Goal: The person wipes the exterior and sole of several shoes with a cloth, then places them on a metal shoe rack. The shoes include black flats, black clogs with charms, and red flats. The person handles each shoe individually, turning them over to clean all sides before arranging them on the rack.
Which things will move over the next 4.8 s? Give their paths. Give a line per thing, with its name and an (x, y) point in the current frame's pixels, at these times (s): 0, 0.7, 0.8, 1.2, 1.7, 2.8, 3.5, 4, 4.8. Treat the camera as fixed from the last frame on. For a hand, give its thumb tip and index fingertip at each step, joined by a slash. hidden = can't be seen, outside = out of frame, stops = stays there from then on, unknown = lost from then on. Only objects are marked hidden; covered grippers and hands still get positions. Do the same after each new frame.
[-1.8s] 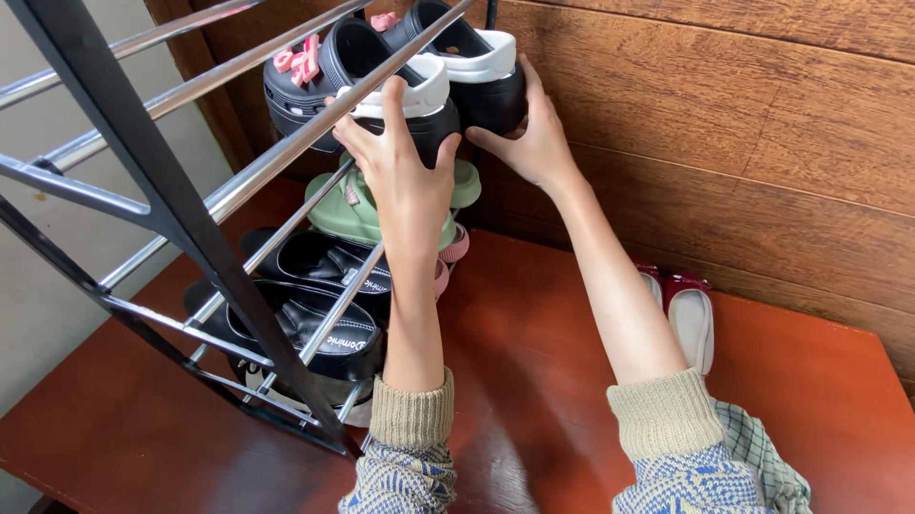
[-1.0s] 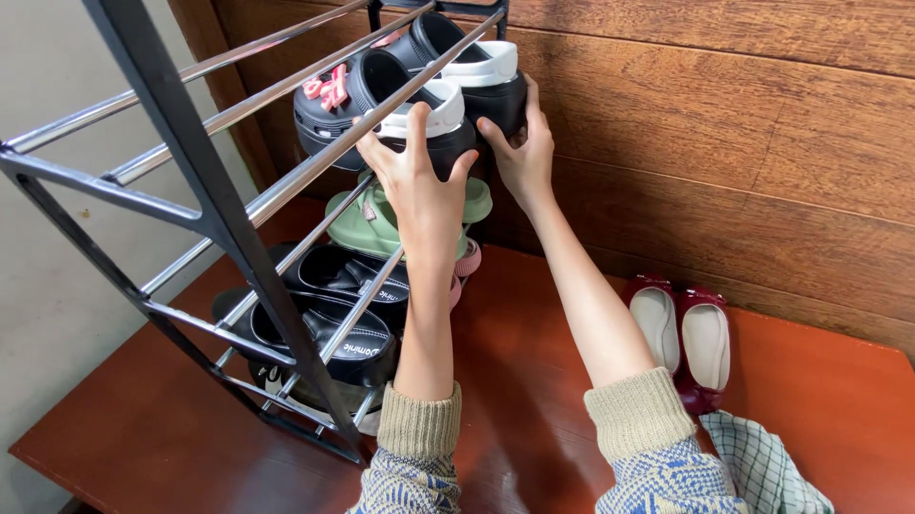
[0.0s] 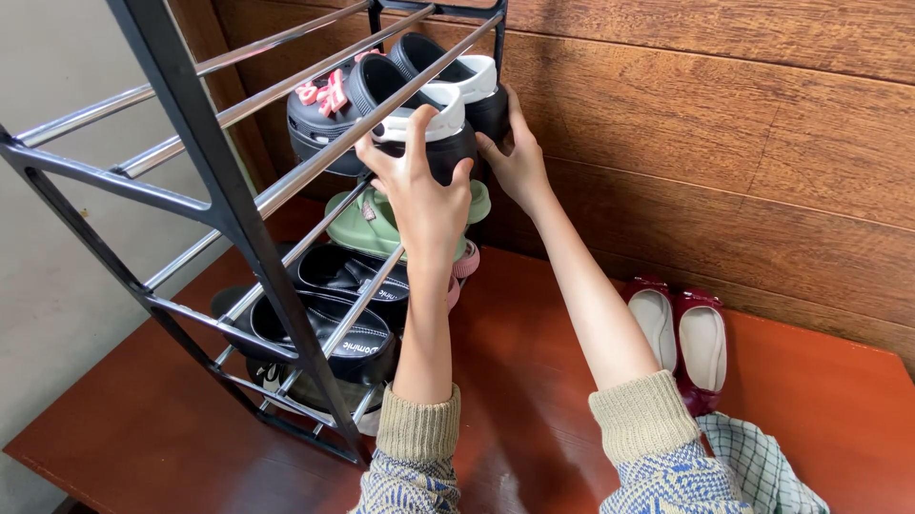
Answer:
glossy red ballet flat: (701, 350) (701, 350) (701, 350) (701, 350) (725, 363) outside outside (716, 424) (698, 453)
glossy red ballet flat: (650, 327) (650, 327) (650, 327) (650, 327) (689, 355) outside outside stops
light blue checkered cloth: (755, 465) (755, 465) (755, 465) (755, 465) (755, 465) (760, 495) (682, 407) (789, 378) (787, 414)
left hand: (466, 165)/(431, 111) (461, 170)/(416, 99) (466, 170)/(406, 104) (579, 263)/(584, 257) (665, 396)/(657, 375) outside (649, 451)/(645, 447) (685, 355)/(722, 340) (715, 409)/(726, 331)
right hand: (475, 134)/(505, 84) (502, 161)/(527, 111) (527, 175)/(546, 124) (718, 341)/(723, 274) (707, 409)/(696, 386) outside/(743, 464) (684, 429)/(701, 394) (757, 387)/(841, 346) (821, 437)/(780, 405)

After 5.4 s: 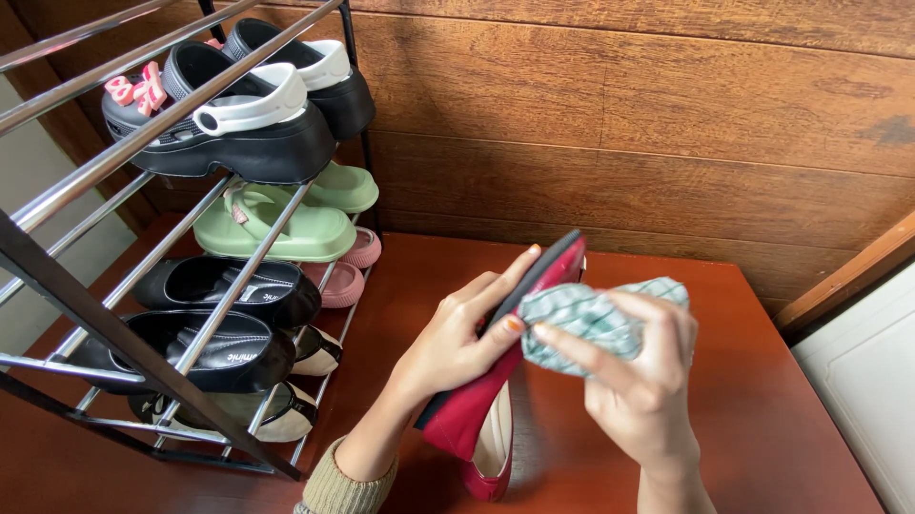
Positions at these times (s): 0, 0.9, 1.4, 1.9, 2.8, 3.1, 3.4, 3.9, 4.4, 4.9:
glossy red ballet flat: (497, 354) (483, 355) (490, 357) (503, 345) (496, 350) (508, 349) (502, 343) (505, 366) (497, 356) (483, 299)
light blue checkered cloth: (589, 326) (590, 333) (599, 339) (590, 343) (548, 368) (570, 357) (578, 401) (626, 323) (543, 355) (509, 400)
left hand: (521, 321)/(529, 248) (433, 274)/(524, 286) (462, 273)/(526, 280) (478, 291)/(517, 332) (504, 309)/(527, 252) (511, 313)/(527, 250) (498, 310)/(529, 259) (519, 319)/(562, 283) (503, 300)/(531, 250) (483, 267)/(462, 217)
right hand: (602, 335)/(545, 327) (579, 333)/(577, 300) (593, 345)/(579, 320) (576, 332)/(572, 301) (541, 375)/(528, 331) (558, 346)/(566, 302) (562, 406)/(545, 353) (643, 338)/(593, 307) (539, 369)/(519, 330) (513, 426)/(463, 401)

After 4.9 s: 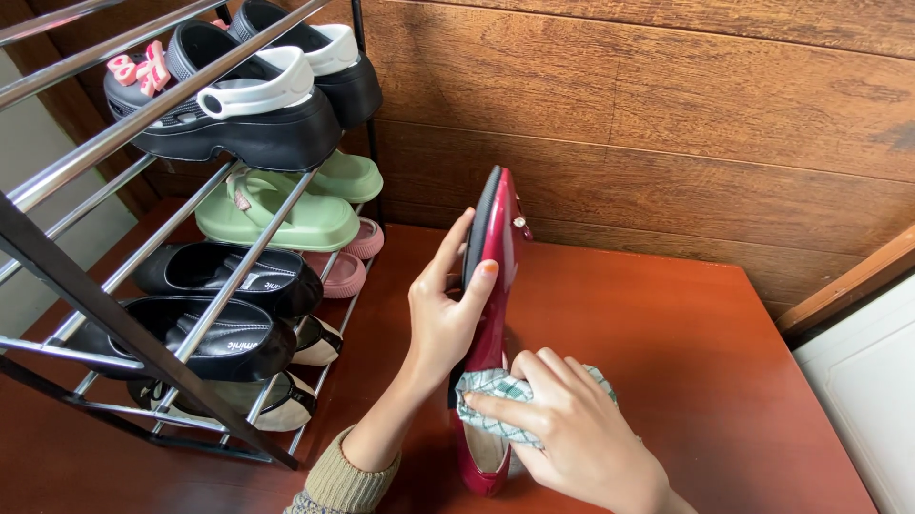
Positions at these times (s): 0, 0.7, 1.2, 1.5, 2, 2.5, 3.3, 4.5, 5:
glossy red ballet flat: (490, 297) (444, 275) (475, 336) (487, 352) (503, 350) (506, 345) (502, 333) (489, 312) (468, 349)
light blue checkered cloth: (512, 400) (566, 392) (546, 384) (580, 340) (572, 342) (558, 374) (531, 395) (518, 410) (542, 457)
left hand: (490, 264)/(470, 214) (363, 256)/(427, 214) (430, 248)/(523, 248) (467, 258)/(533, 267) (473, 265)/(505, 282) (484, 270)/(525, 292) (471, 272)/(498, 296) (453, 303)/(475, 308) (407, 394)/(482, 282)
right hand: (516, 426)/(466, 399) (576, 402)/(528, 390) (547, 390)/(523, 409) (566, 343)/(568, 314) (570, 349)/(546, 305) (536, 341)/(536, 304) (506, 398)/(490, 361) (489, 403)/(483, 364) (496, 400)/(493, 395)

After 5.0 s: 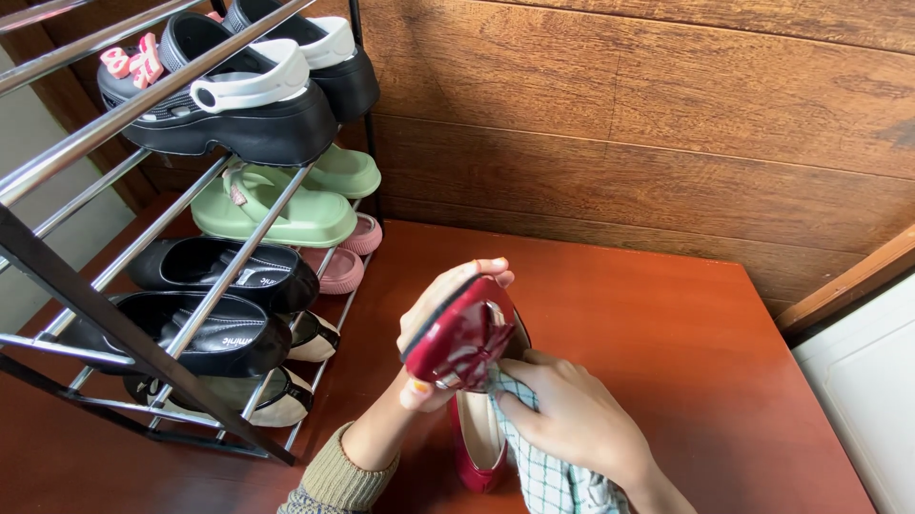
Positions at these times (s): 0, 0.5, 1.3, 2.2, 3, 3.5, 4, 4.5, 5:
glossy red ballet flat: (469, 343) (483, 356) (458, 326) (454, 309) (498, 341) (446, 309) (491, 336) (481, 330) (450, 302)
light blue checkered cloth: (543, 450) (533, 430) (542, 431) (495, 419) (531, 396) (505, 364) (501, 400) (505, 411) (546, 381)
left hand: (407, 389)/(482, 275) (435, 399)/(497, 287) (413, 364)/(462, 252) (411, 336)/(470, 242) (453, 376)/(510, 276) (404, 344)/(456, 256) (448, 366)/(496, 270) (434, 361)/(485, 267) (430, 337)/(415, 237)
right hand: (498, 393)/(494, 388) (525, 363)/(539, 365) (502, 375)/(500, 357) (475, 388)/(464, 367) (555, 362)/(546, 341) (496, 356)/(484, 328) (495, 381)/(474, 379) (484, 383)/(485, 358) (549, 369)/(511, 332)

